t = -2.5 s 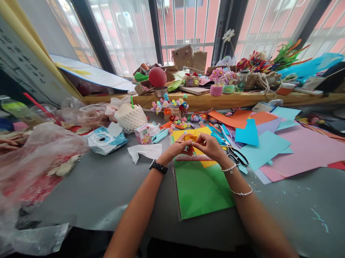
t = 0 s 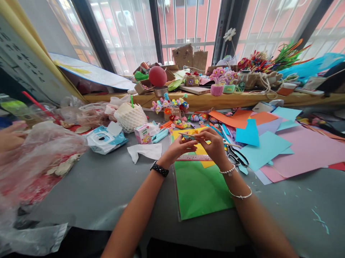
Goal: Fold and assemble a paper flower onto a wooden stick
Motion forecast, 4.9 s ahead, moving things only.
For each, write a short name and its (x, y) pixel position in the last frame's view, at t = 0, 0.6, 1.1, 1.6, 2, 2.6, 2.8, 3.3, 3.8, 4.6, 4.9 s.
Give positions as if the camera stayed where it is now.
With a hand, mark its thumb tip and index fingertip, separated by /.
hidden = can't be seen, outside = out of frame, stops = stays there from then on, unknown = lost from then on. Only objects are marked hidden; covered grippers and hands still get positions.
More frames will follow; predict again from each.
left hand: (196, 142)/(194, 137) (196, 142)/(195, 136) (197, 143)/(194, 137) (199, 145)/(194, 132) (199, 147)/(192, 129) stops
right hand: (197, 137)/(194, 137) (196, 138)/(194, 140) (195, 137)/(196, 140) (194, 138)/(199, 140) (193, 140)/(204, 136) (192, 140)/(207, 143) stops

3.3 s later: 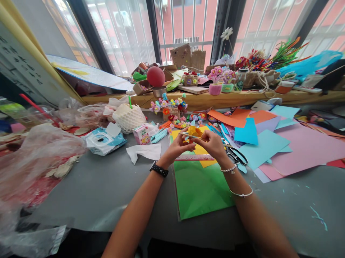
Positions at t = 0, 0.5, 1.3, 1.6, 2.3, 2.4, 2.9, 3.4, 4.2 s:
thin wooden stick: (193, 137) (193, 136) (192, 135) (193, 134) (193, 134) (193, 134) (194, 134) (194, 134) (202, 127)
left hand: (196, 146)/(190, 126) (196, 146)/(190, 125) (196, 145)/(190, 126) (196, 145)/(191, 128) (196, 145)/(193, 130) (196, 145)/(191, 129) (196, 145)/(193, 131) (196, 145)/(193, 132) (195, 144)/(191, 129)
right hand: (191, 139)/(206, 142) (192, 139)/(206, 141) (192, 137)/(205, 141) (193, 135)/(206, 142) (194, 135)/(206, 142) (194, 135)/(205, 142) (194, 134)/(205, 142) (194, 135)/(205, 143) (201, 130)/(210, 138)

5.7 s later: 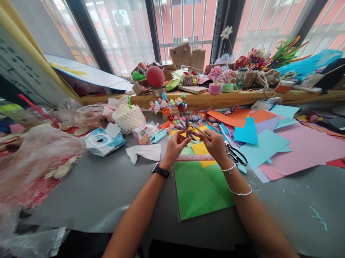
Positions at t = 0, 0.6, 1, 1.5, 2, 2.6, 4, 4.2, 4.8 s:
yellow and blue folded paper flower: (187, 129) (190, 141) (191, 141) (192, 143) (192, 145) (193, 146) stops
left hand: (192, 138)/(186, 132) (193, 143)/(192, 138) (190, 139)/(191, 136) (191, 138)/(190, 136) (192, 138)/(190, 137) (192, 139)/(190, 137) (192, 140)/(191, 137) stops
right hand: (198, 133)/(199, 139) (196, 134)/(199, 142) (193, 137)/(194, 137) (194, 137)/(197, 135) (193, 138)/(197, 137) (192, 139)/(197, 137) (194, 140)/(197, 139) stops

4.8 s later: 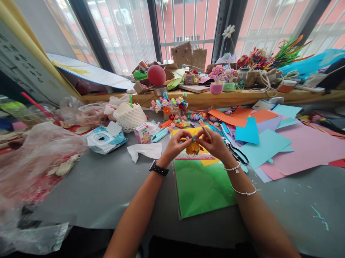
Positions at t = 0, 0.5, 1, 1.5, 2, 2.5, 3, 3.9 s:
thin wooden stick: (206, 133) (208, 132) (207, 133) (205, 134) (201, 134) (199, 137) stops

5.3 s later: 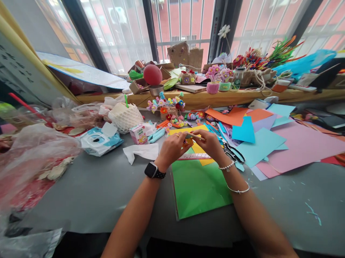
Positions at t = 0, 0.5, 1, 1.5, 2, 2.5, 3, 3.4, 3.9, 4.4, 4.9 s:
left hand: (192, 145)/(189, 136) (191, 142)/(191, 133) (192, 142)/(191, 133) (193, 142)/(190, 132) (193, 143)/(191, 133) (194, 144)/(191, 130) (192, 143)/(192, 130) (192, 144)/(193, 130) (192, 143)/(192, 129) (192, 143)/(192, 131) (193, 146)/(189, 128)
right hand: (194, 138)/(190, 136) (195, 136)/(192, 135) (195, 138)/(193, 138) (194, 137)/(192, 136) (195, 137)/(193, 137) (198, 134)/(197, 133) (198, 134)/(194, 134) (197, 135)/(196, 135) (198, 135)/(194, 132) (196, 136)/(194, 135) (196, 136)/(193, 135)

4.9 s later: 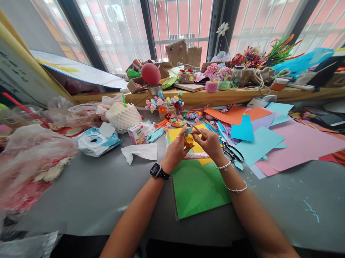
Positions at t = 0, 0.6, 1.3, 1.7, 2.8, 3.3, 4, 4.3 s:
yellow and blue folded paper flower: (188, 139) (184, 138) (183, 136) (183, 136) (181, 130) (183, 132) stops
thin wooden stick: (198, 131) (200, 131) (197, 133) (196, 132) (187, 144) (194, 134) (184, 133) (183, 137)
left hand: (192, 145)/(187, 127) (193, 141)/(185, 131) (193, 140)/(185, 132) (193, 140)/(186, 131) (188, 134)/(181, 125) (187, 138)/(182, 127) stops
right hand: (195, 135)/(192, 134) (199, 138)/(188, 133) (198, 139)/(187, 133) (197, 141)/(186, 137) (187, 140)/(187, 139) (194, 136)/(198, 130) (192, 136)/(193, 137) (191, 138)/(191, 139)

